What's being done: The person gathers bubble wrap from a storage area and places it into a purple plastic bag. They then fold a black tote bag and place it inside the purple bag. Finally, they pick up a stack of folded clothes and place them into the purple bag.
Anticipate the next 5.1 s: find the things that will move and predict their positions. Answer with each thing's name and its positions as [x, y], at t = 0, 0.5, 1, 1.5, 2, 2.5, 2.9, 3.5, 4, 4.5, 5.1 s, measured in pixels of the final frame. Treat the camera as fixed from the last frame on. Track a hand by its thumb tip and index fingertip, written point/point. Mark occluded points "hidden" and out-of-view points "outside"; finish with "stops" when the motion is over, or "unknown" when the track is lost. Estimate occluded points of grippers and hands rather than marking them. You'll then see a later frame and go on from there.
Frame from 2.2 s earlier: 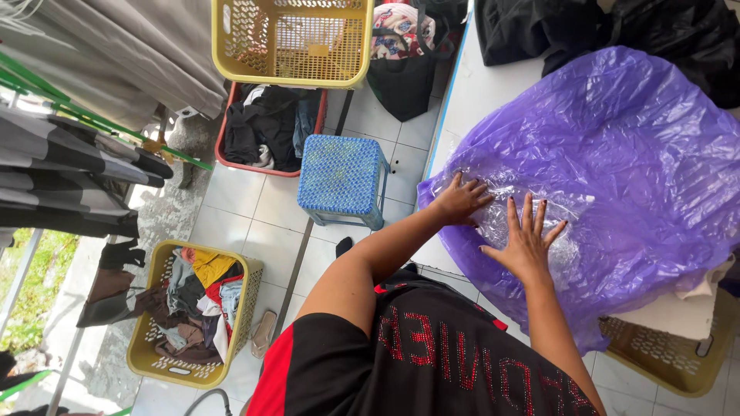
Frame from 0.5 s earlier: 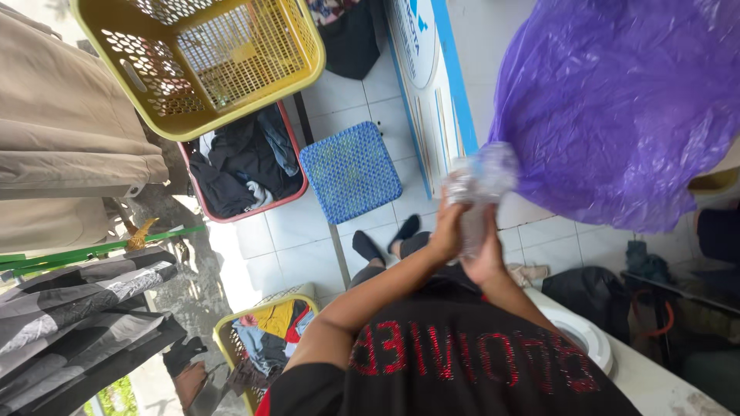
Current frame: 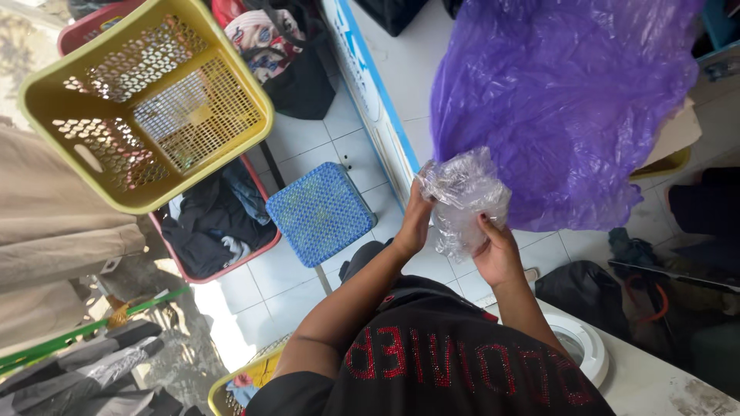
clear crinkled plastic wrap: [465, 201] [489, 174] [462, 163] [480, 171] [494, 173] [406, 204] [348, 259] [287, 299] [244, 312] [288, 237] [355, 190]
left hand: [427, 197]/[431, 166] [479, 201]/[448, 153] [450, 153]/[452, 137] [392, 155]/[392, 141] [397, 177]/[392, 159] [391, 195]/[401, 184] [324, 235]/[343, 227] [269, 309]/[282, 290] [247, 317]/[244, 301] [292, 243]/[292, 238] [341, 198]/[346, 187]
right hand: [486, 218]/[477, 204] [501, 209]/[512, 192] [477, 184]/[468, 169] [505, 192]/[507, 175] [512, 191]/[517, 172] [430, 201]/[417, 189] [360, 239]/[350, 232] [306, 276]/[300, 264] [278, 288]/[270, 268] [310, 241]/[333, 211] [355, 223]/[373, 191]

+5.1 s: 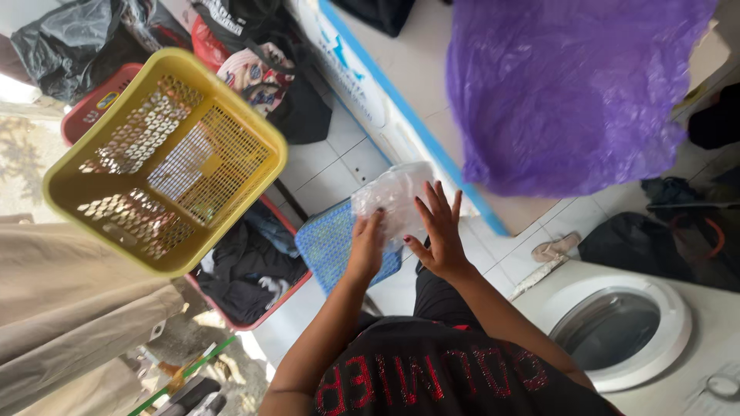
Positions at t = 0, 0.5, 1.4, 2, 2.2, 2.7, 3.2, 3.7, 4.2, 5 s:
clear crinkled plastic wrap: [393, 202] [421, 122] [332, 29] outside outside outside stops
black tote bag: [377, 14] [377, 14] [377, 14] [586, 35] [613, 32] [645, 15] [526, 67] [530, 41] [556, 58] [706, 83]
left hand: [378, 214]/[378, 202] [396, 152]/[389, 142] [313, 74]/[304, 63] [298, 7]/[300, 10] outside [393, 3]/[382, 1] [454, 127]/[426, 111] [415, 55]/[413, 59] [613, 10]/outside outside
right hand: [405, 235]/[416, 197] [555, 168]/[582, 137] [499, 34]/outside outside outside [720, 31]/outside [623, 88]/[623, 81] [653, 15]/[656, 12] [606, 78]/[609, 44] outside

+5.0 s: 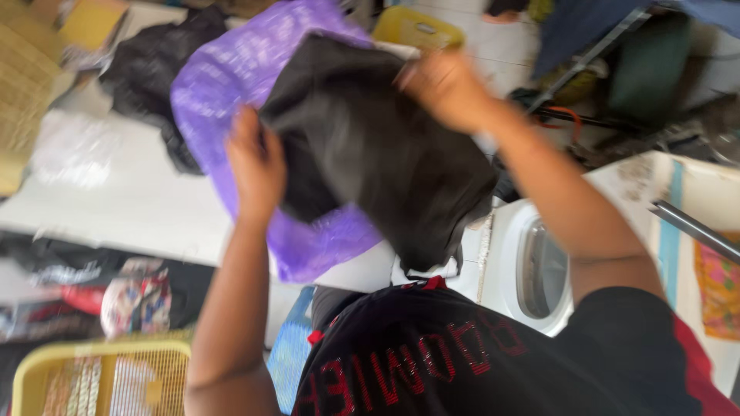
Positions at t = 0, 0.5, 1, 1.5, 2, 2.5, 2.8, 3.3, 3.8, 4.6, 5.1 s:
black tote bag: [376, 150] [313, 129] [315, 160] [314, 179] [175, 63] [285, 170] [291, 172] [300, 181] [304, 190] [313, 193] [309, 188]
left hand: [268, 130]/[260, 119] [224, 212]/[224, 196] [323, 225]/[297, 204] [266, 193]/[249, 176] [117, 176]/[109, 173] [285, 284]/[277, 268] [277, 255]/[260, 233] [261, 275]/[260, 257] [315, 252]/[292, 229] [301, 286]/[290, 268] [280, 244]/[272, 238]
right hand: [403, 75]/[396, 66] [378, 192]/[358, 184] [335, 192]/[326, 166] [351, 116]/[345, 89] [415, 52]/[408, 23] [414, 207]/[398, 199] [383, 167]/[389, 152] [429, 177]/[432, 178] [347, 238]/[345, 205] [382, 211]/[380, 212] [360, 241]/[344, 211]

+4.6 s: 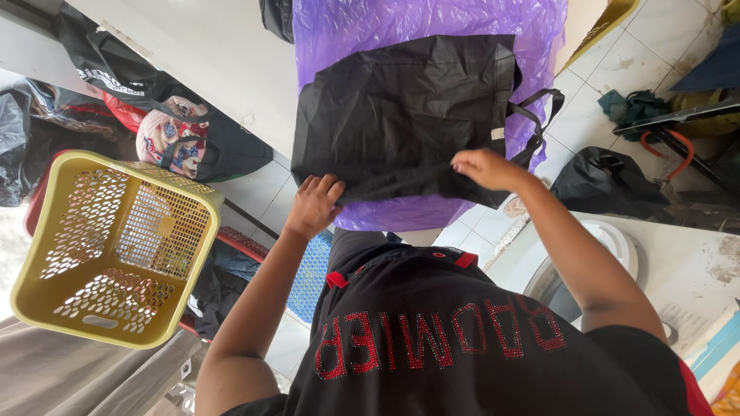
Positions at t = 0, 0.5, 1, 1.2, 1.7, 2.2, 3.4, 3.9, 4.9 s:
black tote bag: [405, 121] [403, 115] [406, 105] [410, 104] [390, 99] [391, 114] [358, 109] [402, 130] [413, 196]
left hand: [344, 208]/[342, 185] [339, 155]/[332, 144] [347, 176]/[345, 136] [338, 145]/[333, 134] [341, 132]/[336, 95] [344, 124]/[333, 91] [323, 112]/[337, 83] [363, 137]/[389, 116] [412, 205]/[403, 160]
right hand: [456, 170]/[453, 170] [421, 190]/[420, 153] [457, 143]/[453, 138] [456, 119]/[461, 112] [427, 142]/[416, 110] [431, 92]/[439, 72] [382, 168]/[402, 104] [438, 121]/[422, 111] [451, 140]/[425, 150]

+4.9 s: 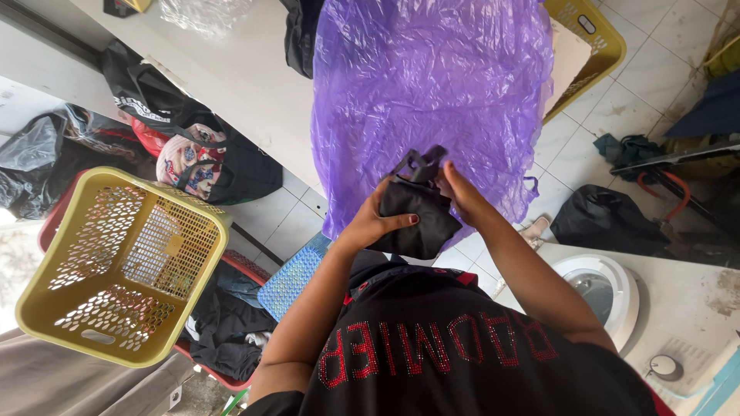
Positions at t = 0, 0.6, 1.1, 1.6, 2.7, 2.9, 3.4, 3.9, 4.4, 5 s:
black tote bag: [414, 215] [366, 170] [405, 194] [391, 183] [501, 188] [531, 216] [532, 212] [451, 261] [442, 260] [434, 276]
left hand: [413, 221]/[406, 181] [370, 175]/[335, 149] [397, 205]/[385, 167] [380, 171]/[372, 162] [417, 188]/[428, 198] [408, 171]/[420, 175] [451, 216]/[469, 209] [447, 179]/[457, 186] [446, 211]/[448, 211] [455, 224]/[458, 220]
right hand: [450, 166]/[426, 174] [446, 198]/[436, 186] [512, 140]/[507, 147] [450, 221]/[451, 220] [513, 198]/[503, 186] [560, 211]/[549, 199] [590, 223]/[587, 215] [521, 249]/[501, 243] [480, 228]/[464, 222] [469, 267]/[469, 258]

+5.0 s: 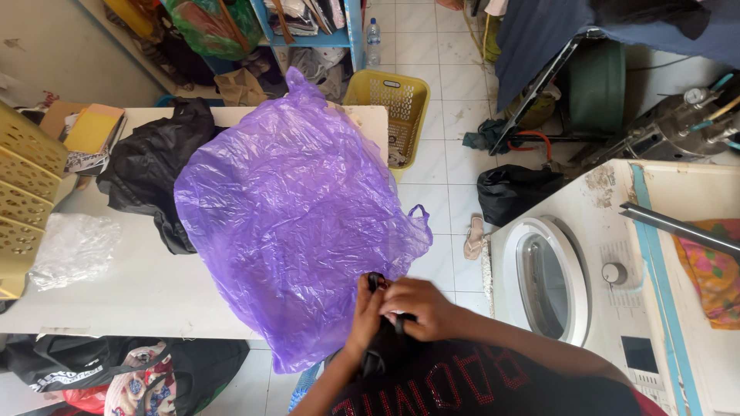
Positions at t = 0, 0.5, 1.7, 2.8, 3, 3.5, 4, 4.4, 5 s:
black tote bag: [385, 341] [382, 332] [389, 336] [386, 330] [387, 331] [354, 318] [303, 315] [237, 279] [157, 245]
purple plastic bag: [296, 223] [296, 223] [296, 223] [296, 223] [296, 223] [296, 223] [296, 223] [296, 223] [295, 200]
left hand: [379, 285]/[379, 280] [404, 307]/[392, 289] [391, 296]/[392, 276] [387, 301]/[377, 301] [386, 300]/[378, 301] [351, 295]/[329, 287] [301, 301]/[315, 302] [246, 273]/[259, 274] [122, 260]/[126, 276]
right hand: [399, 314]/[391, 308] [407, 306]/[402, 299] [398, 300]/[398, 300] [391, 315]/[392, 300] [389, 307]/[390, 292] [383, 303]/[375, 290] [341, 295]/[340, 286] [291, 262]/[289, 258] [300, 232]/[310, 198]

